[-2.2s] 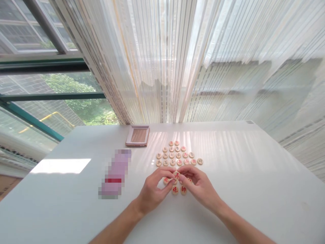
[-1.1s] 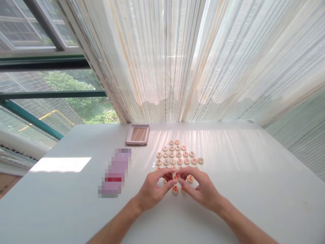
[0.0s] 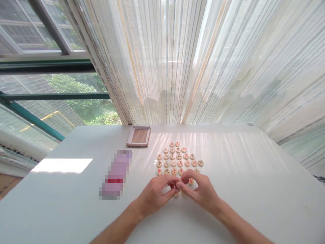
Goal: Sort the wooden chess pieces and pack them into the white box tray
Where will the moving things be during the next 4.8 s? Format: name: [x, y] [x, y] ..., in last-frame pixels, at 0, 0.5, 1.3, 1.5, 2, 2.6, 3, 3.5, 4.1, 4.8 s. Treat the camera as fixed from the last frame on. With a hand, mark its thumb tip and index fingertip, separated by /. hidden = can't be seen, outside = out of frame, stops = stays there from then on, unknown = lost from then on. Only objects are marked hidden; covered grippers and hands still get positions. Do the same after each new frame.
round wooden chess piece with red character: [179, 182] [179, 182] [175, 179] [174, 179] [174, 178] [174, 174] [176, 177] [177, 181] [176, 178] [173, 179]
left hand: [178, 190]/[181, 182] [176, 188]/[178, 178] [176, 182]/[176, 178] [176, 182]/[173, 179] [172, 178]/[173, 180] [172, 180]/[174, 171] [174, 183]/[177, 174] [175, 189]/[180, 179] [175, 184]/[177, 174] [175, 182]/[175, 179]
right hand: [180, 183]/[182, 184] [183, 180]/[180, 182] [180, 185]/[176, 180] [179, 187]/[175, 182] [179, 187]/[175, 180] [186, 177]/[180, 170] [182, 180]/[178, 177] [180, 181]/[180, 182] [182, 181]/[177, 176] [179, 186]/[176, 181]

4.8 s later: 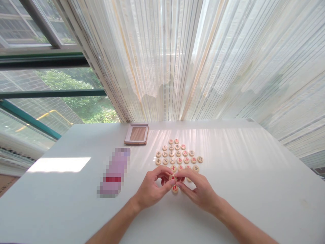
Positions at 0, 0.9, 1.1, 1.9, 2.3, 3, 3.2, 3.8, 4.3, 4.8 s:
round wooden chess piece with red character: [173, 177] [175, 174] [175, 175] [176, 180] [164, 165] [149, 162] stops
left hand: [175, 180]/[174, 176] [174, 181]/[175, 170] [174, 181]/[176, 170] [177, 187]/[180, 177] [163, 170]/[165, 162] [150, 164]/[150, 159] [150, 164]/[152, 160] stops
right hand: [178, 184]/[175, 178] [181, 179]/[176, 174] [182, 178]/[177, 174] [179, 179]/[180, 181] [183, 175]/[179, 173] [185, 172]/[182, 171] [195, 160]/[193, 157] [208, 145]/[206, 144] [202, 150]/[202, 151] [201, 152]/[200, 152]

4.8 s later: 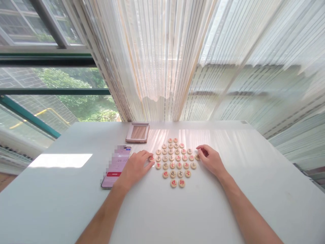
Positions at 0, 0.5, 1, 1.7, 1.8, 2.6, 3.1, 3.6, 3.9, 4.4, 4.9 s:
white box tray: [138, 132] [138, 132] [138, 132] [137, 130] [136, 130] [195, 131] [214, 140] [213, 140] [213, 141] [212, 141] [199, 151]
dark-rimmed cardboard box lid: [137, 138] [137, 138] [137, 138] [137, 138] [137, 138] [137, 138] [140, 131] [164, 125] [165, 127] stops
left hand: [153, 160]/[154, 157] [150, 153]/[153, 148] [140, 124]/[139, 121] [128, 129]/[126, 126] [128, 126]/[125, 125] [173, 125]/[173, 129] [140, 140]/[142, 140] [169, 133]/[169, 131] [164, 133]/[166, 132] [157, 135]/[159, 133] [171, 168]/[169, 143]
right hand: [199, 150]/[197, 150] [200, 148]/[198, 148] [200, 146]/[198, 149] [200, 145]/[198, 149] [200, 145]/[198, 148] [199, 135]/[197, 134] [218, 144]/[218, 145] [218, 144]/[217, 145] [218, 144]/[217, 145] [217, 145]/[215, 144] [208, 159]/[206, 146]

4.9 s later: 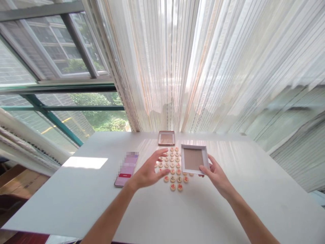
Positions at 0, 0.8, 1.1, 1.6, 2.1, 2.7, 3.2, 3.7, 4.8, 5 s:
white box tray: [194, 159] [179, 222] [177, 219] stops
round wooden chess piece with black character: [191, 174] [191, 174] [191, 174] [191, 174] [191, 174] [191, 174] [195, 165] [196, 165] [188, 197] [184, 200]
left hand: [169, 171]/[168, 151] outside/[165, 201] outside/[164, 197] outside/[163, 197] [164, 234]/[162, 196] [165, 224]/[163, 193] [161, 209]/[164, 195] [160, 204]/[162, 193] stops
right hand: [200, 166]/[201, 155] [193, 223]/[190, 204] [194, 219]/[189, 207] [192, 220]/[187, 209] [194, 218]/[188, 204] [199, 199]/[193, 189] [196, 167]/[193, 164] [196, 165]/[195, 162] [189, 200]/[185, 191] [185, 204]/[181, 196]

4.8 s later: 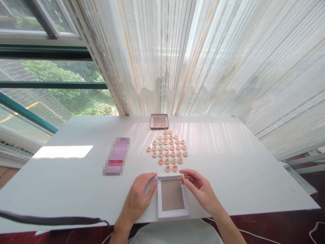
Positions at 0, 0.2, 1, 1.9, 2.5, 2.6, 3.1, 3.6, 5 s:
round wooden chess piece with black character: [183, 177] [180, 180] [172, 183] [159, 182] [163, 185] [164, 187] [164, 184] [160, 184] [161, 182]
left hand: [154, 184]/[157, 175] [154, 184]/[157, 175] [167, 191]/[170, 181] [157, 185]/[158, 178] [163, 190]/[162, 184] [165, 191]/[164, 185] [160, 195]/[159, 179] [157, 194]/[159, 177] [157, 194]/[159, 177]
right hand: [185, 179]/[181, 172] [181, 184]/[178, 176] [175, 185]/[169, 178] [187, 176]/[184, 175] [188, 178]/[184, 176] [186, 180]/[182, 177] [166, 184]/[166, 185] [163, 183]/[160, 184] [164, 185]/[161, 186]

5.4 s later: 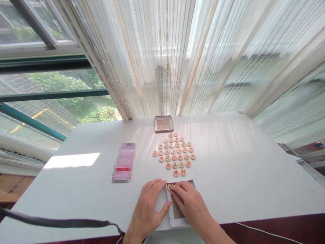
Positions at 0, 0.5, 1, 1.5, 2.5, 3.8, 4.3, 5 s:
left hand: [167, 201]/[167, 183] [167, 199]/[168, 182] [170, 191]/[173, 181] [170, 190]/[173, 184] [167, 184]/[166, 175] [166, 186]/[168, 184] stops
right hand: [175, 192]/[169, 190] [193, 185]/[188, 181] [195, 184]/[192, 180] [195, 185]/[192, 181] [197, 184]/[193, 180] [187, 141]/[185, 142] [193, 138]/[191, 138] [176, 154]/[172, 154]

